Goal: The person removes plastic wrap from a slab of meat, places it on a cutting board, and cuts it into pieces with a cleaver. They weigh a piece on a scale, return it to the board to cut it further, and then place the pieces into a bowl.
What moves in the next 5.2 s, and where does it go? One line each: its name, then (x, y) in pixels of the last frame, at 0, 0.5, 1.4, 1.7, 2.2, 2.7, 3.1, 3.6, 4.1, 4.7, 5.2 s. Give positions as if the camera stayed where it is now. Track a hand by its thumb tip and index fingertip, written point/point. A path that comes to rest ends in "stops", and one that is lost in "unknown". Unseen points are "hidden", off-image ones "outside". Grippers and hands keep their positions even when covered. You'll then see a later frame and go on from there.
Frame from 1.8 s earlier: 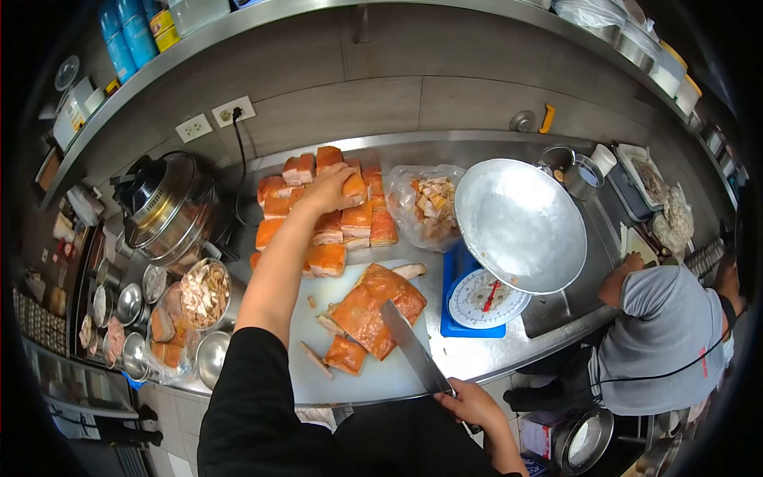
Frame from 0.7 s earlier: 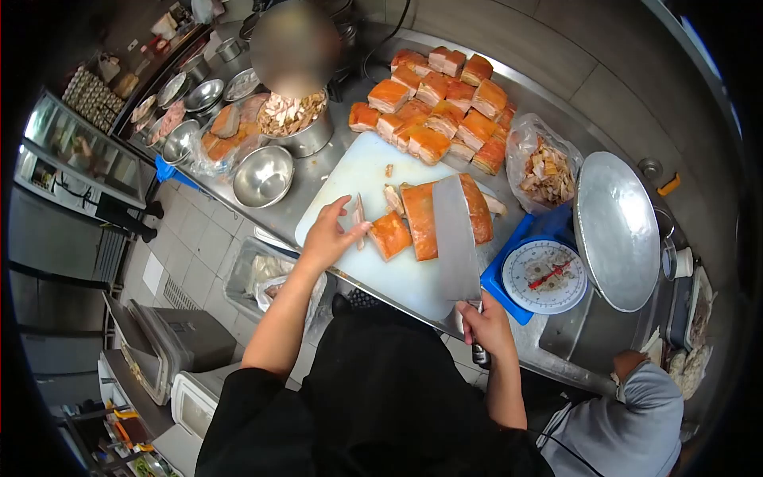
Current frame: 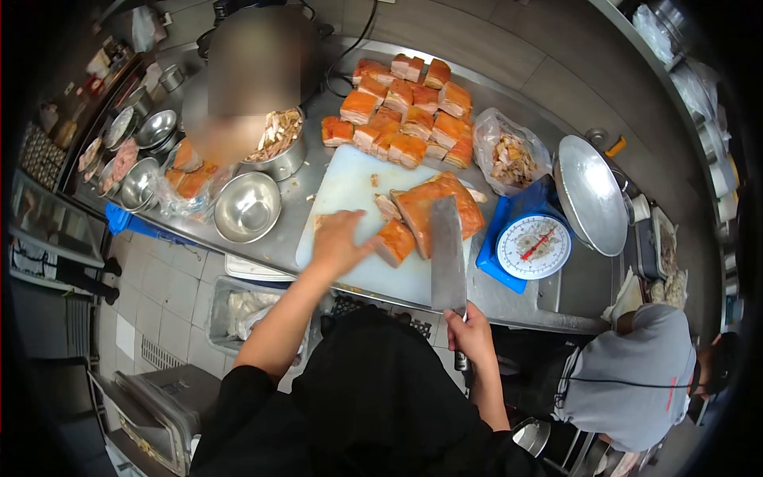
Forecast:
steel cleaver: (447, 256) (473, 263) (474, 258) (480, 258) (481, 259) (478, 258) (482, 259) (481, 258) (482, 258) (484, 263) (478, 251)
roast pork belly chunk: (395, 242) (381, 236) (600, 182) (587, 191) (585, 192) (585, 189) (585, 189) (585, 189) (585, 189) (578, 185) (529, 164)
left hand: (373, 241)/(362, 211) (370, 221)/(378, 212) (605, 190)/(612, 159) (595, 201)/(593, 180) (585, 196)/(599, 185) (599, 183)/(613, 173) (594, 184)/(598, 165) (595, 184)/(599, 164) (598, 181)/(602, 160) (587, 194)/(582, 159) (523, 131)/(544, 143)
right hand: (445, 312)/(447, 313) (468, 312)/(469, 315) (475, 304)/(471, 303) (481, 302)/(476, 300) (485, 303)/(480, 302) (481, 303)/(477, 301) (484, 304)/(480, 304) (483, 305)/(480, 304) (484, 305)/(481, 304) (486, 305)/(481, 304) (480, 301)/(478, 303)

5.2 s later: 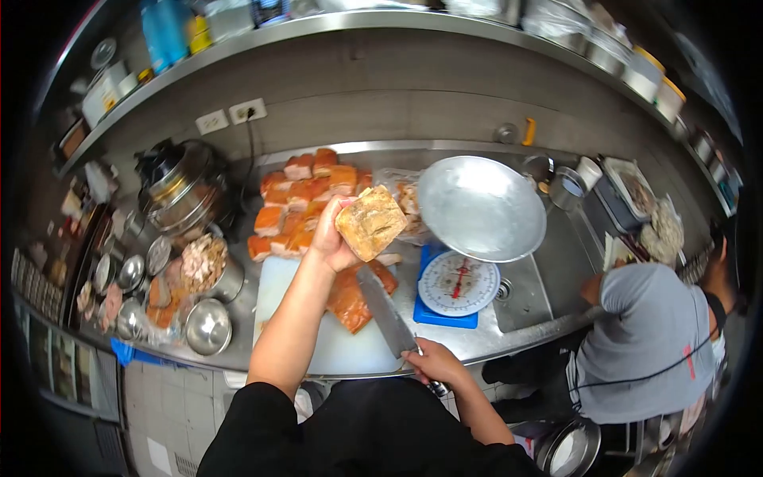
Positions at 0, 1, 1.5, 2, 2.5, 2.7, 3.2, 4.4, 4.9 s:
steel cleaver: (386, 312) (383, 315) (384, 316) (388, 311) (394, 315) (391, 318) (381, 337) (414, 339) (398, 340)
roast pork belly chunk: (371, 223) (278, 222) (273, 221) stops
small brownish pork scrap: hidden (309, 300) (309, 300) (313, 304) (315, 307) (313, 307) (317, 321) hidden (319, 333)
left hand: (349, 198)/(377, 195) (282, 220)/(268, 210) (281, 207)/(277, 200) (307, 311)/(306, 291) (305, 316)/(305, 301) (305, 321)/(304, 306) (312, 331)/(310, 322) (349, 322)/(335, 279) (300, 283)/(295, 275)
right hand: (403, 357)/(407, 358) (394, 359)/(398, 359) (392, 359)/(396, 360) (413, 360)/(412, 355) (424, 359)/(422, 352) (413, 363)/(416, 360) (394, 388)/(398, 385) (427, 390)/(431, 389) (414, 391)/(418, 390)

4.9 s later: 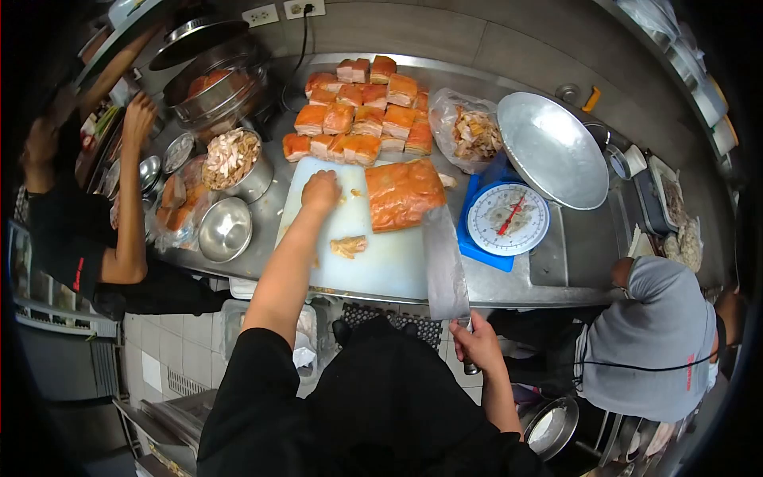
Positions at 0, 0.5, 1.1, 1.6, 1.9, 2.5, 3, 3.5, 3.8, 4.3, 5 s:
steel cleaver: (444, 266) (466, 279) (432, 256) (408, 290) (402, 291) (387, 281) (380, 275) (369, 268) (368, 265) (380, 274) (351, 238)
small brownish pork scrap: (348, 246) (348, 246) (355, 244) (359, 264) (358, 264) (357, 264) (353, 262) (351, 260) (352, 260) (353, 261) (360, 254)
left hand: (338, 188)/(333, 179) (426, 131)/(419, 123) (350, 250)/(353, 236) (354, 265)/(356, 258) (353, 265)/(356, 257) (350, 263)/(351, 258) (339, 260)/(339, 257) (339, 261)/(339, 258) (340, 262)/(339, 258) (348, 269)/(347, 257) (351, 258)/(352, 247)
right hand: (450, 325)/(453, 325) (460, 338)/(463, 338) (445, 316)/(447, 315) (432, 333)/(431, 335) (426, 331)/(425, 335) (405, 321)/(405, 324) (397, 314)/(395, 313) (381, 310)/(384, 308) (382, 304)/(385, 303) (399, 318)/(400, 316) (386, 275)/(393, 268)

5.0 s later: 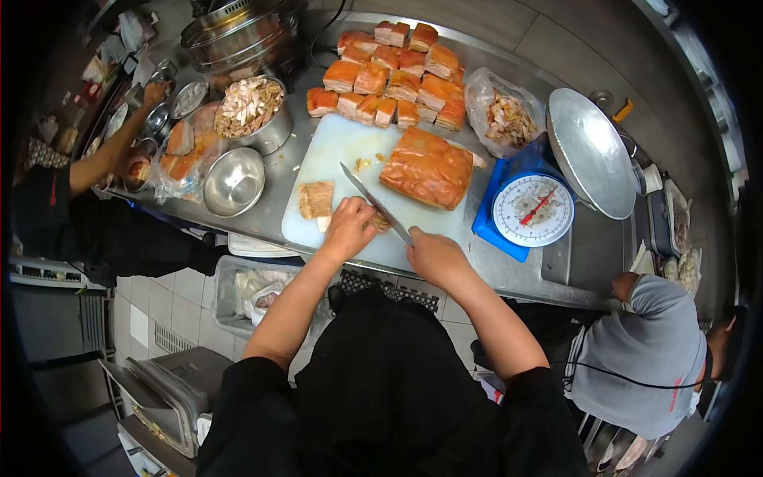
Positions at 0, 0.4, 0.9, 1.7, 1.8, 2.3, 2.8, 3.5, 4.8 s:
steel cleaver: (377, 205) (374, 193) (372, 194) (358, 188) (357, 181) (357, 186) (424, 184) (430, 269) (406, 238)
small brownish pork scrap: (380, 223) (379, 223) (378, 224) (384, 211) (384, 211) (383, 212) (382, 212) (389, 219) (235, 184)
left hand: (371, 226)/(372, 214) (371, 224)/(373, 214) (371, 225)/(370, 214) (364, 222)/(363, 215) (362, 223)/(361, 217) (358, 220)/(356, 217) (364, 190)/(363, 176) (392, 215)/(387, 209) (325, 219)/(309, 197)
right hand: (410, 249)/(416, 243) (407, 234)/(412, 226) (397, 229)/(403, 228) (384, 235)/(386, 226) (379, 223)/(382, 216) (377, 226)/(382, 222) (436, 245)/(436, 238) (437, 320)/(440, 319) (422, 288)/(428, 284)

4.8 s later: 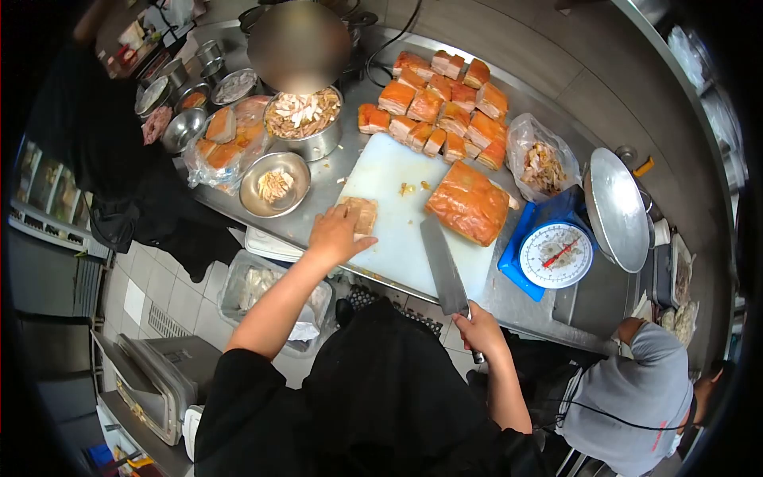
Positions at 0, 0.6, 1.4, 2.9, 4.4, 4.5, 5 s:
steel cleaver: (444, 267) (446, 267) (448, 267) (411, 221) (393, 210) (393, 199) (418, 199)
flat square pork slice: (359, 216) (343, 210) stops
pale narrow pork strip: (364, 238) (364, 238) (399, 247) (409, 250) hidden hidden hidden
left hand: (370, 237)/(356, 213) (339, 213)/(328, 207) (376, 259)/(388, 242) (399, 246)/(402, 241) (391, 236)/(392, 234) (390, 236)/(391, 234) (382, 204)/(400, 212)
right hand: (453, 316)/(456, 312) (456, 317)/(456, 310) (456, 317)/(458, 313) (430, 264)/(433, 263) (414, 255)/(418, 256) (410, 246)/(414, 246) (425, 250)/(427, 251)

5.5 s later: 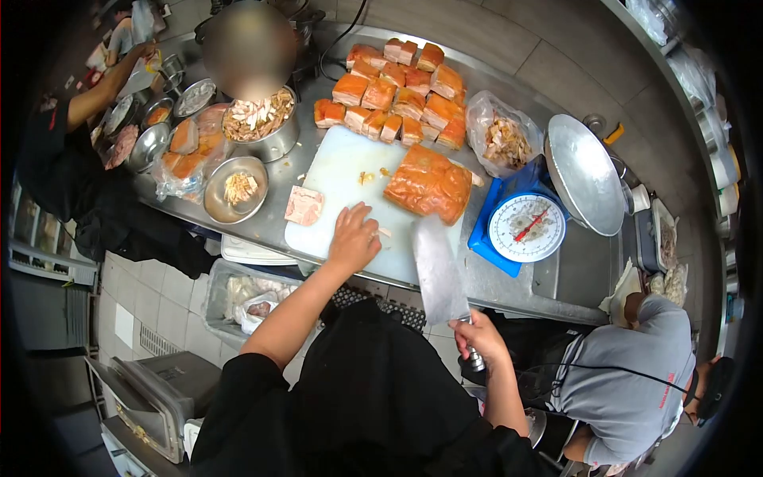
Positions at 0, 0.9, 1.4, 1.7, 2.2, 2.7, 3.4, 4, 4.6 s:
steel cleaver: (439, 271) (300, 237) (406, 262) (417, 267) (398, 259) (415, 268) (399, 253) (396, 254) (388, 248)
flat square pork slice: (304, 206) (304, 206) (314, 205) (352, 229) (356, 231) (373, 228) (369, 233) stops
pale narrow pork strip: (383, 233) (241, 185) stops
left hand: (375, 239)/(374, 227) (233, 175)/(233, 168) (311, 210)/(297, 200) (335, 239)/(348, 228) (350, 225)/(347, 219) (362, 237)/(356, 215) (359, 227)/(357, 223) stops
right hand: (451, 324)/(452, 324) (333, 284)/(333, 277) (423, 307)/(424, 309) (431, 309)/(433, 314) (411, 299)/(413, 306) (428, 310)/(426, 311) (411, 292)/(409, 296) (408, 295)/(409, 299) (398, 285)/(400, 290)

